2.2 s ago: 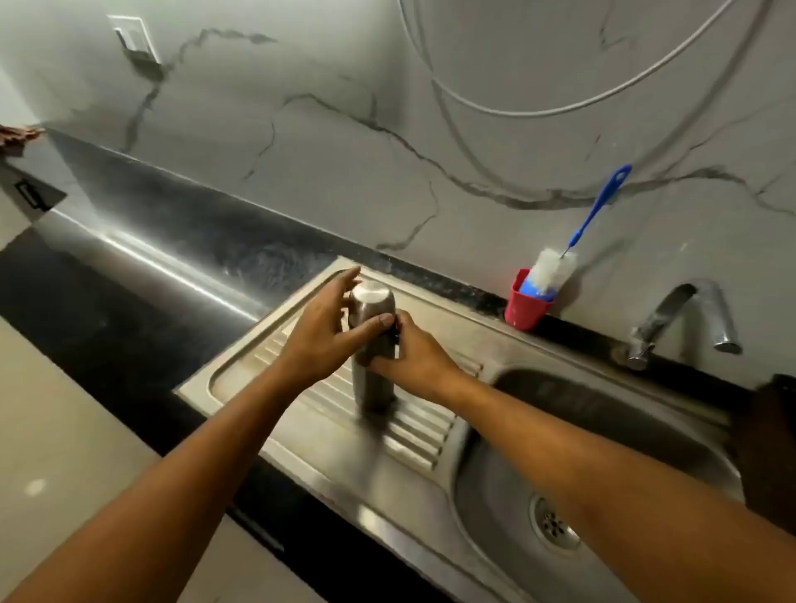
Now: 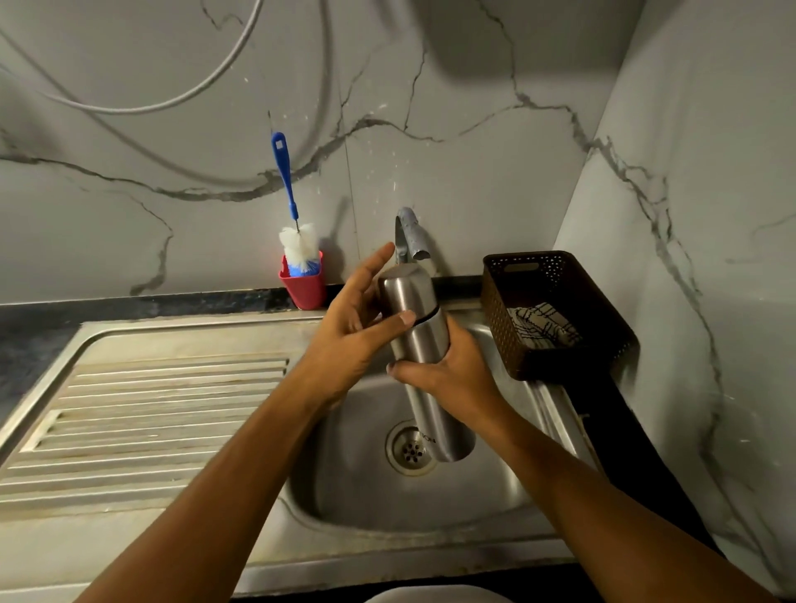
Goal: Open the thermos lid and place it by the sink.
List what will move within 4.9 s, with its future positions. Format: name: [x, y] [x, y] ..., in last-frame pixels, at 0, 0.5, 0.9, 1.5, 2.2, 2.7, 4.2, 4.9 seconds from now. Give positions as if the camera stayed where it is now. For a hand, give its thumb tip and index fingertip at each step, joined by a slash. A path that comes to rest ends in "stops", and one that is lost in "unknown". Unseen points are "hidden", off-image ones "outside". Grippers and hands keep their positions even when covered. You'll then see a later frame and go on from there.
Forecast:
stainless steel thermos body: [432, 384] [427, 388] [418, 400] [400, 403] [387, 411] [390, 414] [412, 397] [402, 389]
stainless steel cup lid: [407, 291] [392, 304] [374, 311] [211, 399] [205, 443] [201, 472] stops
black thermos stopper: hidden hidden hidden [365, 320] [349, 328] [352, 309] [377, 305] [246, 344]
left hand: [412, 322]/[389, 250] [416, 317]/[396, 264] [408, 333]/[379, 272] [251, 401]/[213, 391] [259, 422]/[211, 400] [387, 313]/[374, 287] [399, 318]/[384, 269] [282, 338]/[261, 341]
right hand: [390, 368]/[407, 321] [381, 380]/[397, 327] [370, 388]/[388, 333] [361, 400]/[373, 359] [347, 409]/[356, 362] [347, 412]/[353, 356] [364, 380]/[387, 334] [362, 393]/[380, 353]

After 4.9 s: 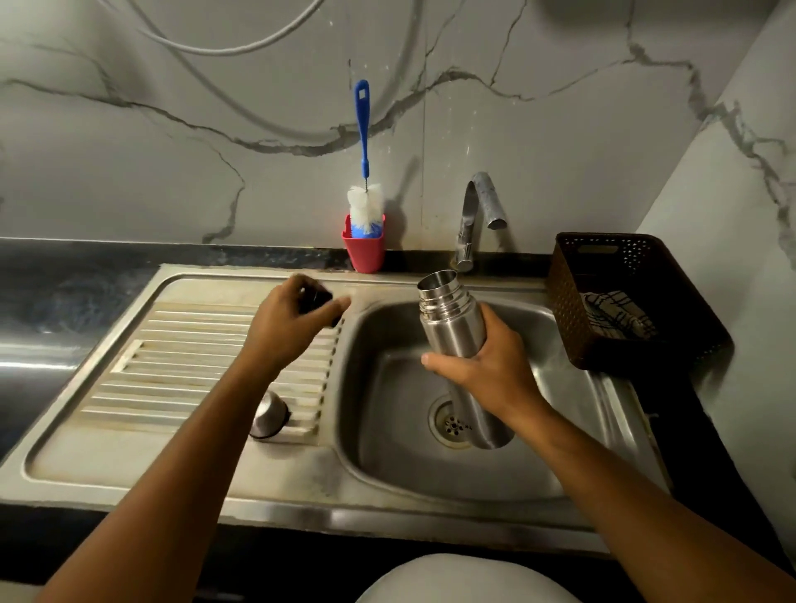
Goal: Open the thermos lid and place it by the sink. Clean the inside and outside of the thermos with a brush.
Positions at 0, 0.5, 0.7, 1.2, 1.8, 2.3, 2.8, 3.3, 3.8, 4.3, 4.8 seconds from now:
stainless steel thermos body: [466, 361] [456, 360] [467, 361] [467, 390] [447, 416] [451, 406] [430, 332] [367, 276] [346, 286] [355, 276] [372, 271]
black thermos stopper: [313, 298] [294, 359] [294, 360] [283, 363] stops
blue and white bottle brush: [366, 178] [366, 178] [366, 178] [366, 178] [366, 178] [366, 178] [366, 178] [366, 178] [366, 163] [384, 139] [382, 145]
left hand: [349, 295]/[327, 296] [305, 371]/[286, 350] [318, 364]/[285, 334] [475, 423]/[460, 367] [467, 405]/[452, 402] [463, 363]/[449, 412] [449, 350]/[433, 320] [388, 267]/[370, 248] [370, 277]/[340, 254] [375, 266]/[350, 246] [394, 254]/[366, 228]
right hand: [425, 359]/[446, 322] [414, 361]/[435, 320] [424, 358]/[446, 317] [465, 339]/[465, 361] [462, 362]/[452, 391] [468, 354]/[448, 388] [425, 293]/[436, 299] [349, 240]/[356, 234] [359, 157]/[355, 144] [385, 109]/[378, 108] [393, 112]/[380, 103]

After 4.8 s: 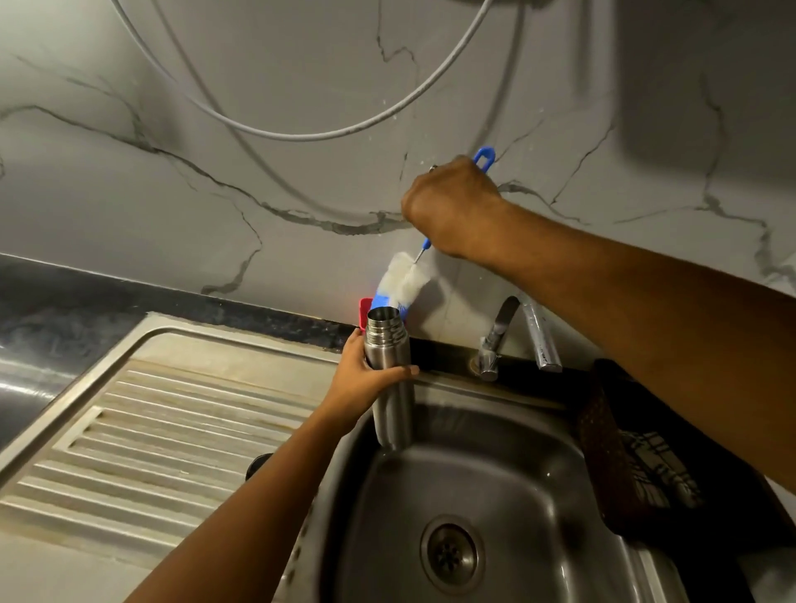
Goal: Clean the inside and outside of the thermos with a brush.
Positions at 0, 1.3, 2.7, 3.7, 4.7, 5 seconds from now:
stainless steel thermos body: [391, 380] [391, 376] [401, 401] [464, 461] [440, 482] [444, 431]
blue and white bottle brush: [425, 246] [437, 259] [656, 419] [692, 447] [503, 506] [504, 497]
left hand: [420, 369]/[390, 327] [418, 366]/[392, 319] [431, 436]/[405, 377] [481, 500]/[481, 433] [462, 516]/[479, 462] [439, 441]/[431, 424]
right hand: [448, 222]/[436, 212] [441, 271]/[431, 258] [680, 443]/[663, 440] [718, 472]/[699, 466] [561, 550]/[560, 559] [539, 558]/[540, 577]

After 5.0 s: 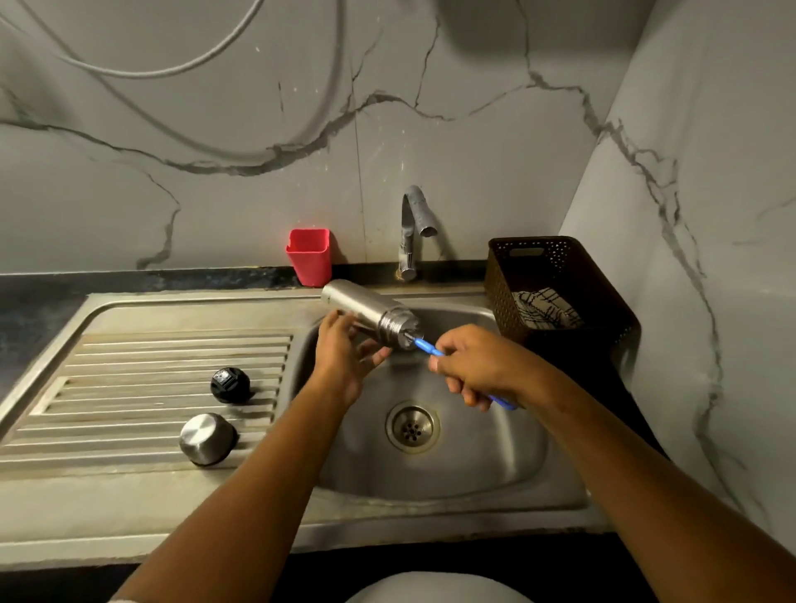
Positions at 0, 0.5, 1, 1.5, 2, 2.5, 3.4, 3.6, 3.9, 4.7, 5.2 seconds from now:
stainless steel thermos body: [367, 312] [328, 302] [318, 305] [339, 298] [334, 285] [331, 295] [341, 303] [319, 300] [319, 291] [324, 295] [326, 297]
blue and white bottle brush: [415, 341] [396, 348] [393, 345] [392, 335] [394, 331] [389, 328] [389, 335] [395, 334] [396, 338] [387, 338] [402, 324]
left hand: [361, 317]/[358, 313] [355, 284]/[329, 299] [346, 289]/[313, 305] [362, 280]/[338, 294] [354, 272]/[354, 284] [356, 271]/[335, 283] [366, 285]/[342, 298] [349, 286]/[319, 302] [345, 281]/[318, 293] [351, 282]/[313, 297] [356, 264]/[334, 292]
right hand: [434, 361]/[436, 372] [424, 360]/[402, 353] [428, 357]/[393, 334] [410, 343]/[393, 323] [423, 351]/[404, 341] [418, 349]/[399, 337] [426, 348]/[389, 319] [428, 350]/[399, 331] [422, 347]/[400, 324] [420, 348]/[408, 361] [437, 339]/[439, 340]

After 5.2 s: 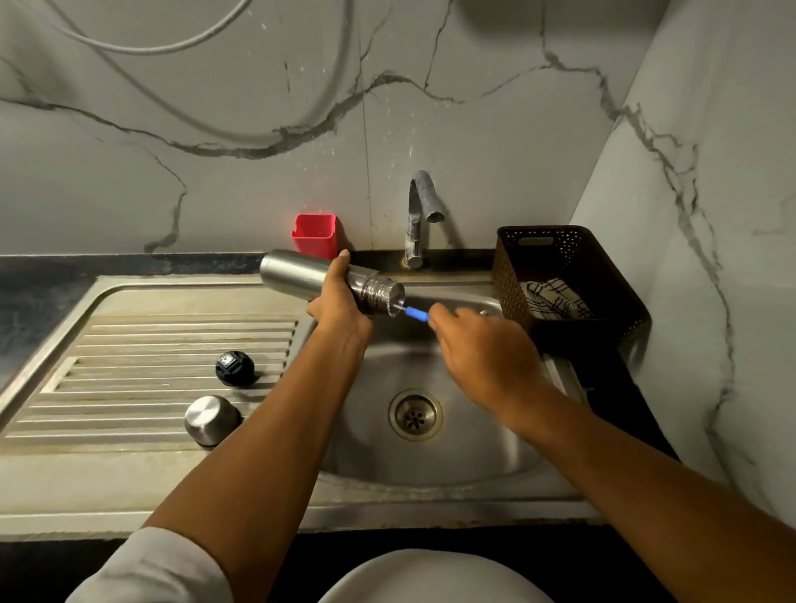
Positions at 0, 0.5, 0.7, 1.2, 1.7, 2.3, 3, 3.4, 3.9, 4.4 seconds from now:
stainless steel thermos body: [331, 282] [340, 270] [343, 276] [350, 278] [350, 282] [361, 292] [367, 300] [372, 304] [374, 314] [376, 317]
blue and white bottle brush: [407, 311] [412, 314] [409, 317] [420, 315] [414, 333] [426, 340] [426, 347] [418, 361] [421, 378] [424, 384]
left hand: [361, 249]/[339, 277] [373, 259]/[344, 275] [374, 258]/[345, 275] [380, 259]/[357, 276] [385, 271]/[354, 283] [393, 282]/[363, 292] [393, 287]/[370, 296] [400, 296]/[376, 300] [402, 306]/[378, 309] [401, 308]/[383, 310]
right hand: [441, 326]/[443, 328] [448, 327]/[456, 340] [434, 332]/[441, 349] [461, 339]/[464, 343] [446, 352]/[450, 361] [459, 362]/[461, 366] [456, 362]/[457, 362] [439, 376]/[430, 387] [442, 393]/[434, 405] [447, 403]/[427, 405]

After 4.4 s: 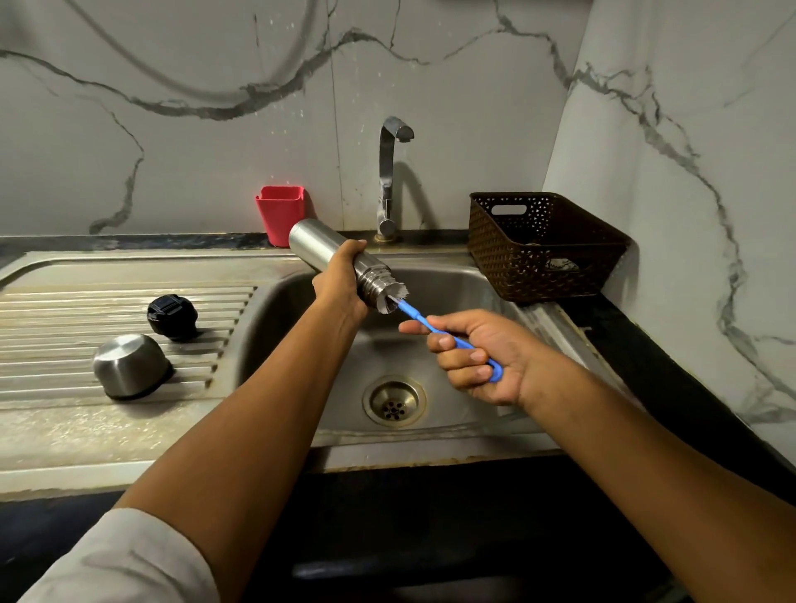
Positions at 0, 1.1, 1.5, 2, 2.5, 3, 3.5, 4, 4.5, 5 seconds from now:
stainless steel thermos body: [346, 264] [348, 273] [347, 270] [370, 255] [352, 251] [353, 264] [358, 265] [350, 251] [352, 262] [357, 260]
blue and white bottle brush: [400, 303] [421, 315] [418, 311] [424, 289] [422, 298] [420, 296] [414, 301] [417, 305] [418, 301] [404, 297]
left hand: [372, 244]/[353, 264] [371, 253]/[343, 273] [371, 252]/[342, 269] [386, 234]/[358, 253] [378, 234]/[350, 252] [372, 242]/[335, 262] [377, 241]/[348, 262] [371, 232]/[348, 253] [373, 246]/[343, 265] [376, 235]/[349, 255]
right hand: [428, 324]/[405, 331] [454, 322]/[451, 323] [450, 317]/[443, 322] [444, 311]/[420, 314] [445, 320]/[419, 327] [447, 311]/[448, 330] [440, 319]/[430, 312] [436, 317]/[418, 314] [446, 307]/[419, 287] [420, 304]/[402, 288]

